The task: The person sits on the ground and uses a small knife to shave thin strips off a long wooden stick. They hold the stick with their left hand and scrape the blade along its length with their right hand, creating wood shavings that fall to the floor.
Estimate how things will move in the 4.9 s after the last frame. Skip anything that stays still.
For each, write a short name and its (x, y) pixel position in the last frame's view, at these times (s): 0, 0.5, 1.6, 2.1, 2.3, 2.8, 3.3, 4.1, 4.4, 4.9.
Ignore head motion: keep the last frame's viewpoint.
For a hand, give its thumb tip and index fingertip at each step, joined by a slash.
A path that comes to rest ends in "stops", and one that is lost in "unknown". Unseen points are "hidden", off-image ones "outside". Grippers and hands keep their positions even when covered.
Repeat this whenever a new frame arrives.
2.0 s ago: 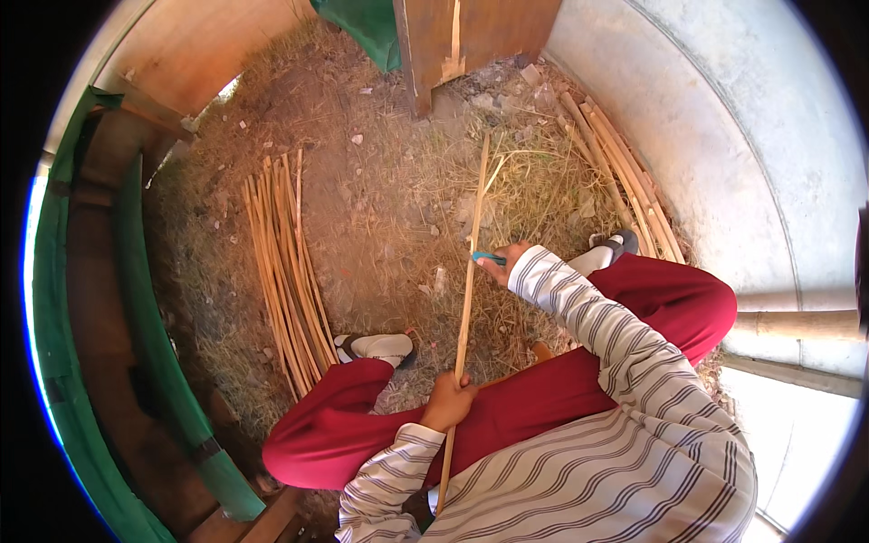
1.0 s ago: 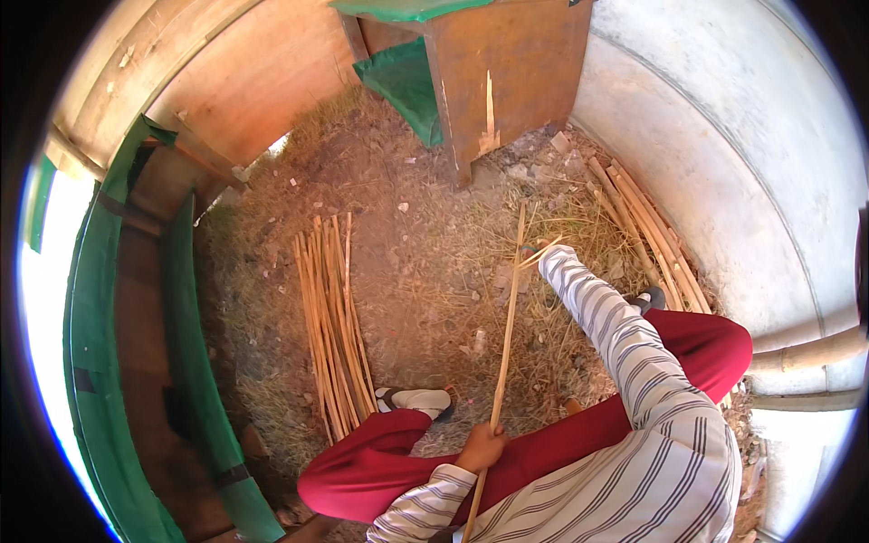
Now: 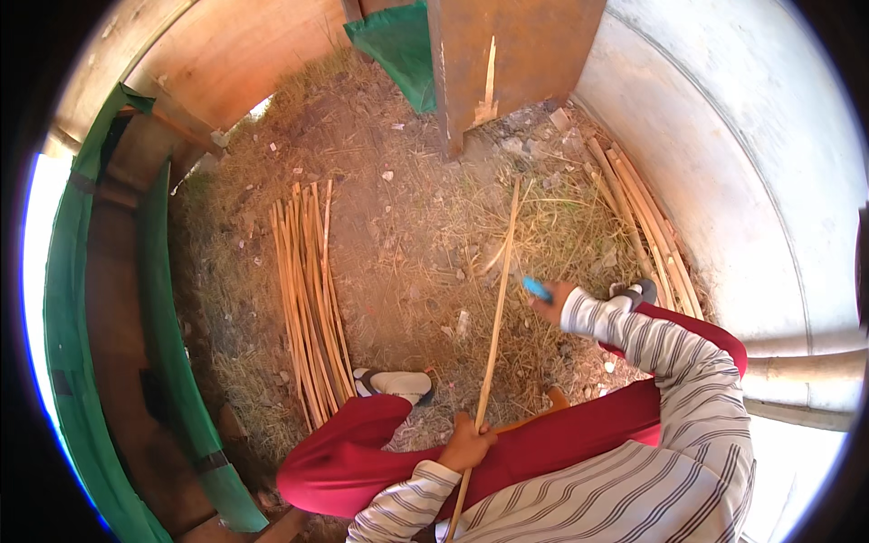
small blue knife: (536, 288) (500, 370) (501, 362) (503, 360) (501, 361) (502, 358) (501, 356) (508, 328) (512, 310) (522, 267)
right hand: (531, 299)/(542, 297) (515, 381)/(523, 372) (516, 363)/(519, 358) (515, 359)/(519, 354) (516, 362)/(520, 358) (516, 361)/(522, 357) (517, 359)/(521, 354) (519, 332)/(526, 326) (528, 316)/(535, 310) (535, 277)/(542, 272)

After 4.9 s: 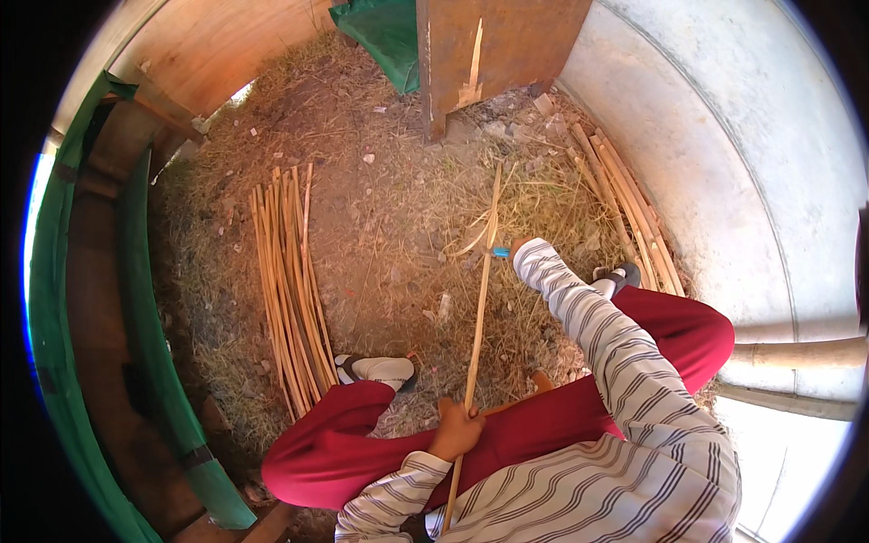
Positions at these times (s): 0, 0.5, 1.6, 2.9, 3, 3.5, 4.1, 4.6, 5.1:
long flat wooden stick: (478, 339) (476, 337) (476, 328) (481, 316) (477, 323) (472, 347) (474, 347) (479, 345) (488, 352)
small blue knife: (500, 251) (494, 226) (494, 211) (517, 205) (517, 222) (487, 351) (480, 356) (484, 339) (522, 287)
left hand: (480, 417)/(468, 420) (481, 418)/(471, 422) (477, 417)/(465, 424) (478, 418)/(464, 420) (478, 417)/(463, 420) (484, 419)/(466, 415) (487, 416)/(466, 413) (491, 416)/(473, 412) (503, 429)/(484, 424)
right hand: (513, 261)/(520, 256) (512, 238)/(515, 233) (517, 215)/(520, 215) (508, 225)/(522, 224) (509, 238)/(525, 239) (496, 360)/(503, 353) (500, 370)/(501, 360) (500, 345)/(506, 341) (533, 307)/(538, 302)

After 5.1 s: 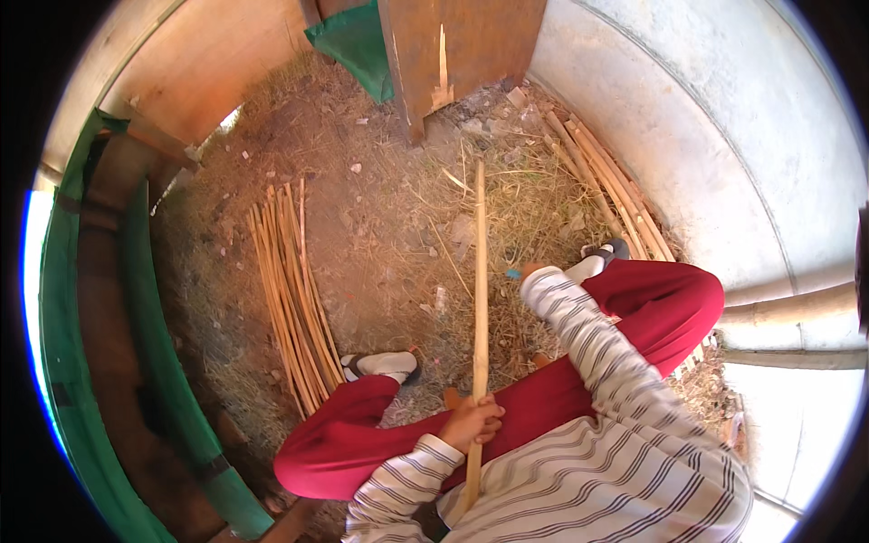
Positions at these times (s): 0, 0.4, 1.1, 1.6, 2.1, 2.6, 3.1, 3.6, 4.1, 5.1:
long flat wooden stick: (481, 333) (471, 330) (473, 327) (472, 326) (475, 321) (475, 318) (470, 318) (473, 306) (474, 321) (480, 332)
small blue knife: (513, 273) (485, 307) (479, 334) (478, 288) (482, 245) (485, 210) (473, 200) (493, 196) (492, 329) (495, 306)
right hand: (526, 291)/(531, 286) (503, 320)/(504, 312) (492, 334)/(498, 330) (490, 290)/(496, 286) (492, 248)/(498, 243) (494, 217)/(498, 212) (494, 198)/(494, 200) (499, 220)/(508, 215) (499, 338)/(512, 330) (506, 319)/(512, 314)

